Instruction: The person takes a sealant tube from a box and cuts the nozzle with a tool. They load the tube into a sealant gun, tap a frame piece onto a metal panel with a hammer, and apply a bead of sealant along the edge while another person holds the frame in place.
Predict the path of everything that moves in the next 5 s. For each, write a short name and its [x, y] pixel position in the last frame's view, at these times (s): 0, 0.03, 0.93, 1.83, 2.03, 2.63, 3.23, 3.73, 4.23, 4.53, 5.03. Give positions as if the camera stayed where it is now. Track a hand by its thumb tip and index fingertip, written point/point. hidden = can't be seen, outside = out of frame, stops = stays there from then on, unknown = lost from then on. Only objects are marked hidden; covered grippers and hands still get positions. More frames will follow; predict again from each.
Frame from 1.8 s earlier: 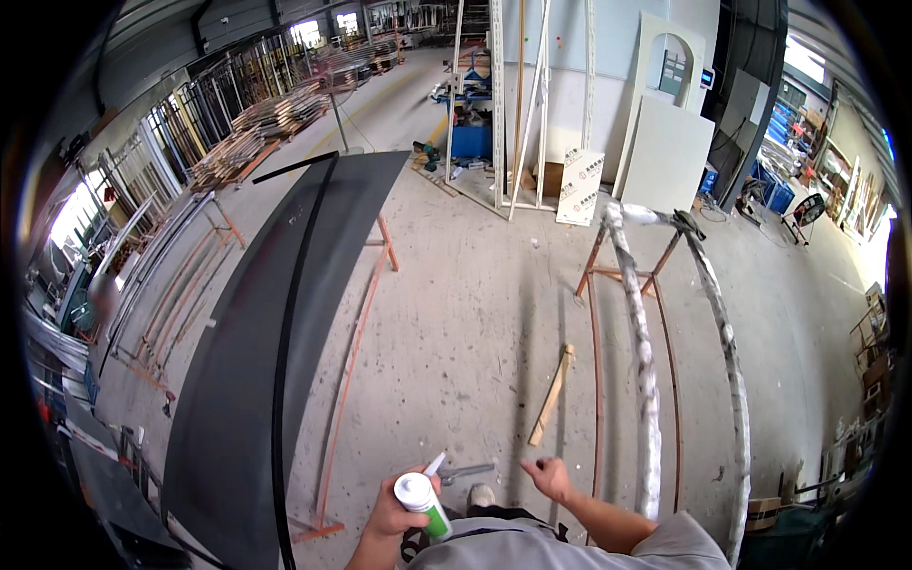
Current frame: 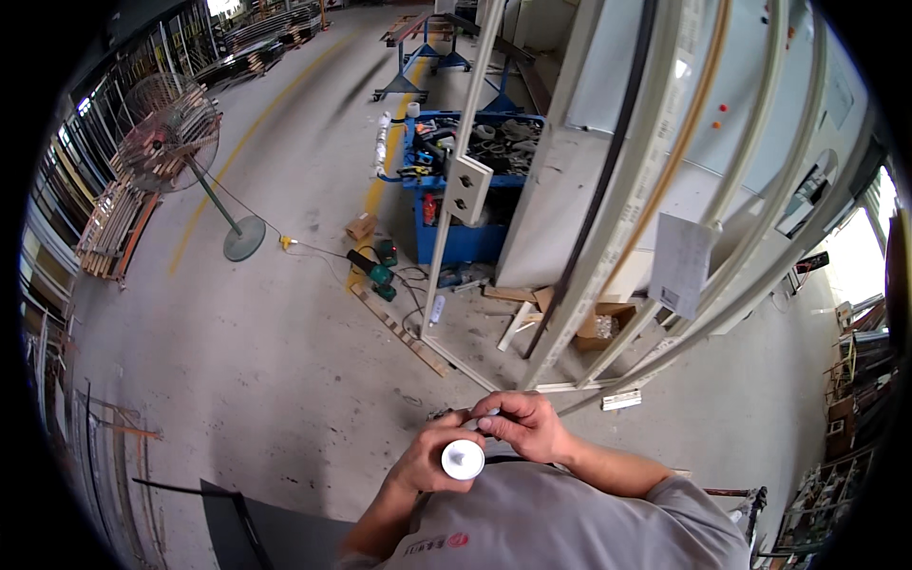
green and white sealant tube: [462, 460] [453, 448] [262, 186] [294, 101] [308, 86] [363, 63] [402, 59] [387, 58] stops
white plastic nozzle: [480, 419] [472, 404] [277, 168] [309, 98] [322, 84] [377, 64] [414, 65] [400, 62] stops
green caulking gun: hidden hidden hidden [324, 111] [339, 99] [386, 83] [422, 72] [411, 87] [404, 89] [412, 80] [403, 81]
yellow utility knife: hidden hidden hidden hidden hidden hidden hidden hidden [452, 146] [460, 145] [474, 144]
mallet with black grip: hidden hidden [455, 163] [455, 163] [455, 163] [455, 163] [455, 163] [452, 172] [502, 149] [492, 151] [492, 151]
left hand: [473, 473]/[483, 443] [463, 464]/[473, 432] [263, 195]/[273, 183] [288, 104]/[300, 101] [302, 88]/[315, 86] [357, 64]/[368, 66] [396, 58]/[403, 63] [381, 58]/[390, 62] stops
right hand: [485, 420]/[480, 412] [476, 405]/[470, 398] [283, 156]/[280, 162] [347, 119]/[340, 124] [372, 124]/[369, 128] [429, 148]/[442, 147] [427, 146]/[438, 147] [452, 172]/[458, 178] [494, 143]/[499, 145] [455, 164]/[455, 171] [468, 152]/[470, 158]

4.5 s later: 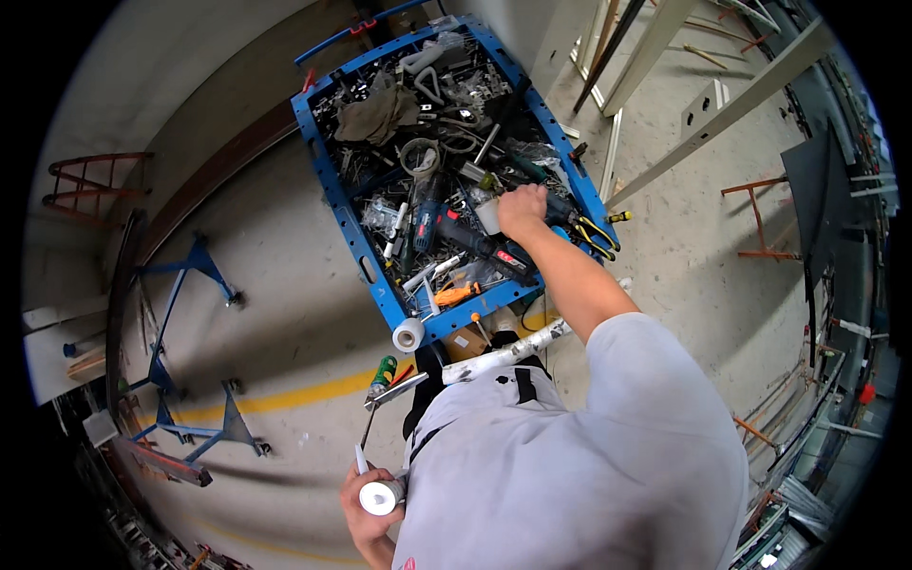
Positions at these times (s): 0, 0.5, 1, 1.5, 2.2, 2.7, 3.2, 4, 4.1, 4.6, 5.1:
green and white sealant tube: [385, 494] [388, 490] [339, 427] [323, 412] [320, 374] [361, 332] stops
white plastic nozzle: [361, 460] [360, 456] [337, 386] [329, 373] [334, 336] hidden hidden hidden hidden hidden hidden
green caulking gun: [380, 390] [399, 407] [363, 374] [324, 371] [353, 348] [359, 297] [361, 298] [365, 299] stops
yellow utility knife: [510, 196] [516, 165] [406, 324] [523, 284] [468, 266] [421, 352] [406, 335] [402, 332] [401, 332] hidden hidden
white tape roll: [409, 335] [409, 335] [408, 337] [505, 294] [452, 275] stops
left hand: [401, 503]/[386, 478] [401, 501]/[386, 477] [344, 432]/[346, 416] [327, 418]/[330, 403] [329, 378]/[329, 364] [373, 341]/[371, 328] stops
right hand: [508, 209]/[511, 208] [516, 180]/[526, 174] [407, 355]/[412, 322] [500, 299]/[529, 291] [449, 285]/[479, 261] [410, 355]/[420, 355] [398, 339]/[410, 343] [399, 344]/[408, 346] [401, 347]/[408, 345] [402, 352]/[411, 345] [406, 354]/[412, 345]

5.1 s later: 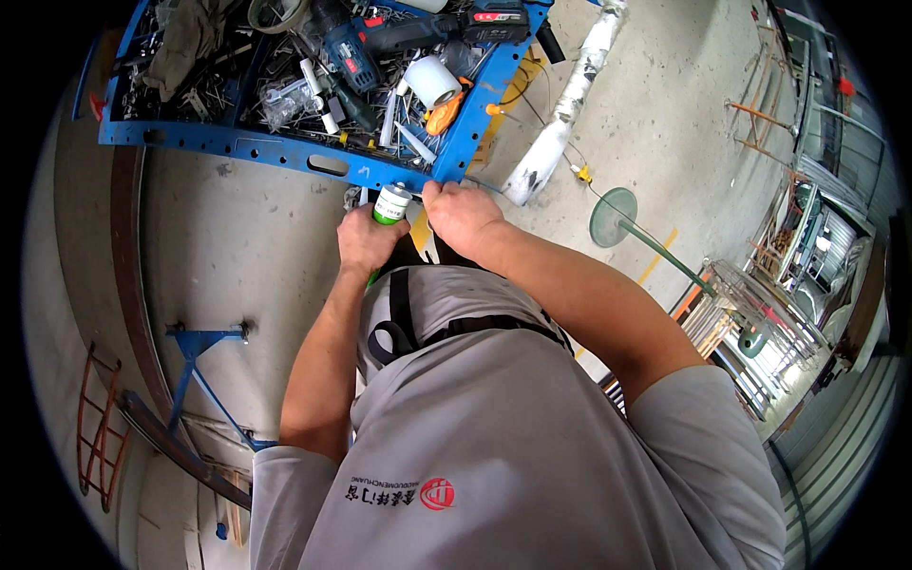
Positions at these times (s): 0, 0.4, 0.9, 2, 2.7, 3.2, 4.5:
green and white sealant tube: [382, 228] [387, 221] [359, 265] [672, 314] [757, 199] [777, 75] hidden
white plastic nozzle: hidden hidden [357, 213] [732, 315] [801, 206] [808, 77] hidden
green caulking gun: [356, 198] [359, 197] hidden [686, 311] hidden hidden hidden
left hand: [402, 225]/[382, 221] [403, 226]/[383, 218] [372, 272]/[366, 251] [671, 327]/[674, 309] [760, 214]/[756, 200] [783, 92]/[777, 80] unknown
right hand: [445, 211]/[443, 197] [440, 203]/[441, 198] [430, 178]/[425, 157] [730, 318]/[731, 314] [798, 209]/[800, 204] [808, 79]/[806, 79] unknown

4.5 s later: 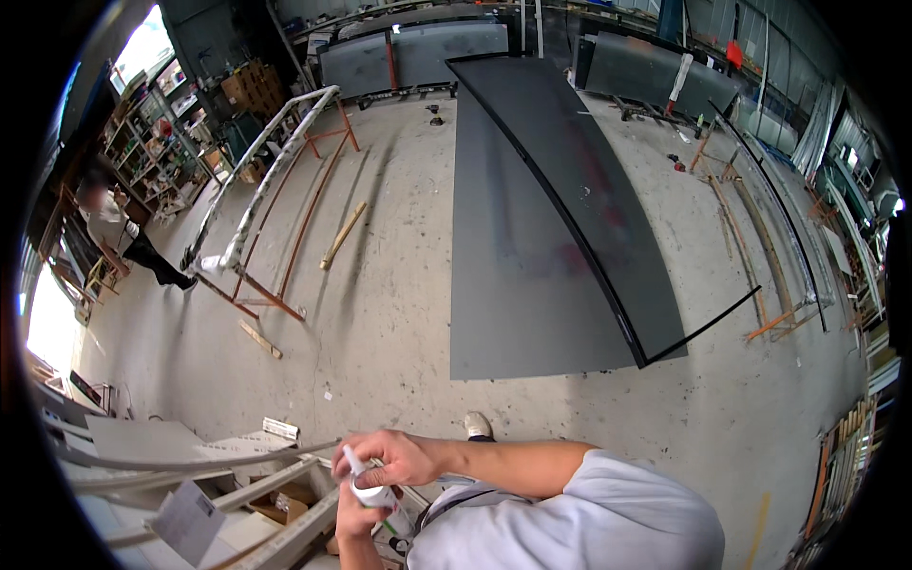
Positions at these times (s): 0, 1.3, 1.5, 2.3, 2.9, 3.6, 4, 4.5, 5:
green and white sealant tube: [383, 507] [350, 271] [341, 282] [336, 248] [275, 169] [291, 194] [317, 223] [323, 229] [315, 245]
white plastic nozzle: [355, 463] [366, 227] [336, 237] [311, 184] [283, 81] [288, 126] [274, 138] [274, 148] [275, 176]
green caulking gun: [403, 522] [310, 262] [277, 261] [281, 229] [276, 204] [287, 222] [312, 248] [318, 253] [336, 280]
left hand: [390, 509]/[384, 473] [315, 290]/[328, 284] [299, 334]/[314, 317] [234, 198]/[264, 186] [249, 171]/[282, 164] [295, 197]/[318, 182] [309, 223]/[337, 214] [325, 238]/[343, 216] [311, 247]/[330, 224]
right hand: [361, 475]/[356, 473] [354, 287]/[348, 287] [342, 280]/[329, 289] [334, 289]/[329, 259] [259, 181]/[268, 153] [292, 145]/[297, 137] [267, 158]/[268, 161] [269, 161]/[268, 172] [344, 195]/[350, 190]

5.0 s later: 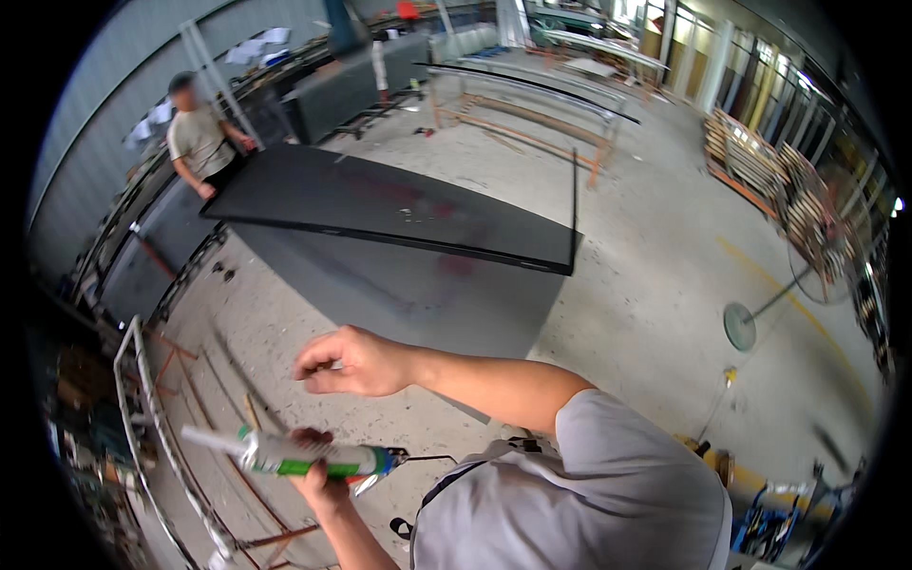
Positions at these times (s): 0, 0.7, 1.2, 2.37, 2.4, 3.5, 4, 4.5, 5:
green and white sealant tube: [314, 459] [315, 491] [320, 517] [317, 505] [316, 507] [293, 528] [290, 547] stops
white plastic nozzle: [212, 440] [201, 503] [205, 539] [199, 504] [198, 507] [203, 541] [213, 565] outside outside
green caulking gun: [363, 462] [380, 474] [387, 490] [391, 488] [390, 490] [351, 513] [343, 527] stops
long black frame piece: [385, 239] [393, 243] [380, 247] [384, 246] [383, 247] [374, 253] [344, 281] [353, 264] [389, 216]
left hand: [318, 462]/[297, 430] [314, 506]/[296, 481] [322, 530]/[305, 510] [317, 517]/[302, 498] [317, 519]/[303, 500] [290, 542]/[279, 515] [286, 559]/[275, 536] [292, 560]/[280, 536] [294, 556]/[282, 533]
right hand: [310, 389]/[302, 382] [568, 269]/[567, 270] [578, 234]/[603, 233] [585, 226]/[586, 226] [584, 227]/[584, 228] [569, 253]/[585, 240] [518, 284]/[532, 274] [544, 203]/[548, 211] [565, 144]/[572, 167]

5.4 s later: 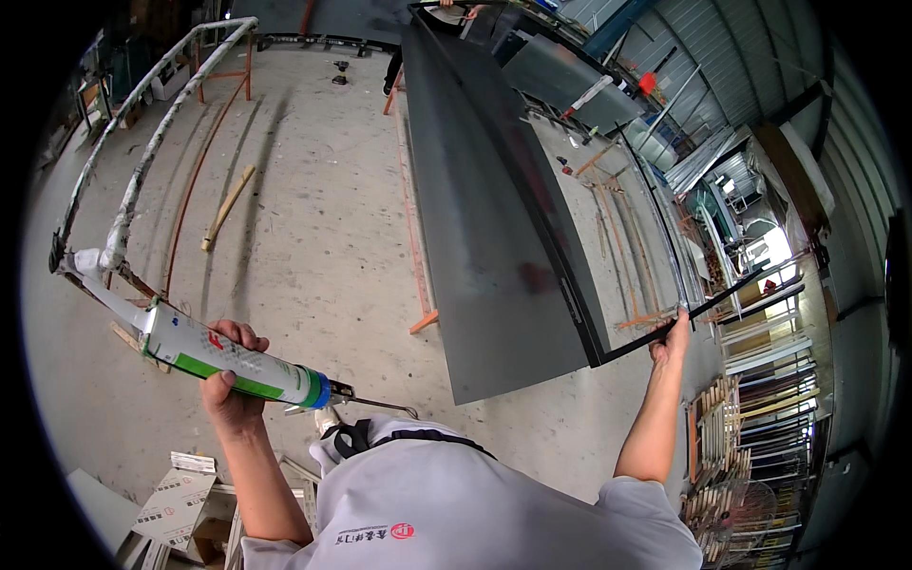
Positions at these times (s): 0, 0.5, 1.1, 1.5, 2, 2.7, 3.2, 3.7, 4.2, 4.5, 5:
green and white sealant tube: [225, 362] [222, 361] [353, 339] [292, 336] [231, 320] [263, 139] [313, 21] outside outside outside outside
white plastic nozzle: [115, 304] [108, 301] [286, 248] [214, 243] [148, 232] [217, 68] outside outside outside outside outside
green caulking gun: [306, 388] [304, 390] [396, 385] [344, 381] [293, 361] [307, 181] [342, 53] [371, 12] outside outside outside
long black frame piece: [533, 207] [490, 219] [462, 200] [452, 200] [455, 217] [420, 154] stops
left hand: [229, 376]/[224, 328] [218, 375]/[214, 328] [370, 366]/[365, 322] [301, 353]/[301, 311] [233, 328]/[237, 291] [257, 131]/[265, 128] [310, 9]/[314, 14] outside outside outside outside
right hand: [683, 305]/[672, 317] [644, 343]/[638, 349] [532, 392]/[549, 393] [511, 403]/[529, 403] [515, 403]/[529, 403] [414, 355]/[421, 357] [395, 161]/[405, 161] [414, 83]/[409, 84] [441, 36]/[450, 38] [470, 20]/[459, 18] outside

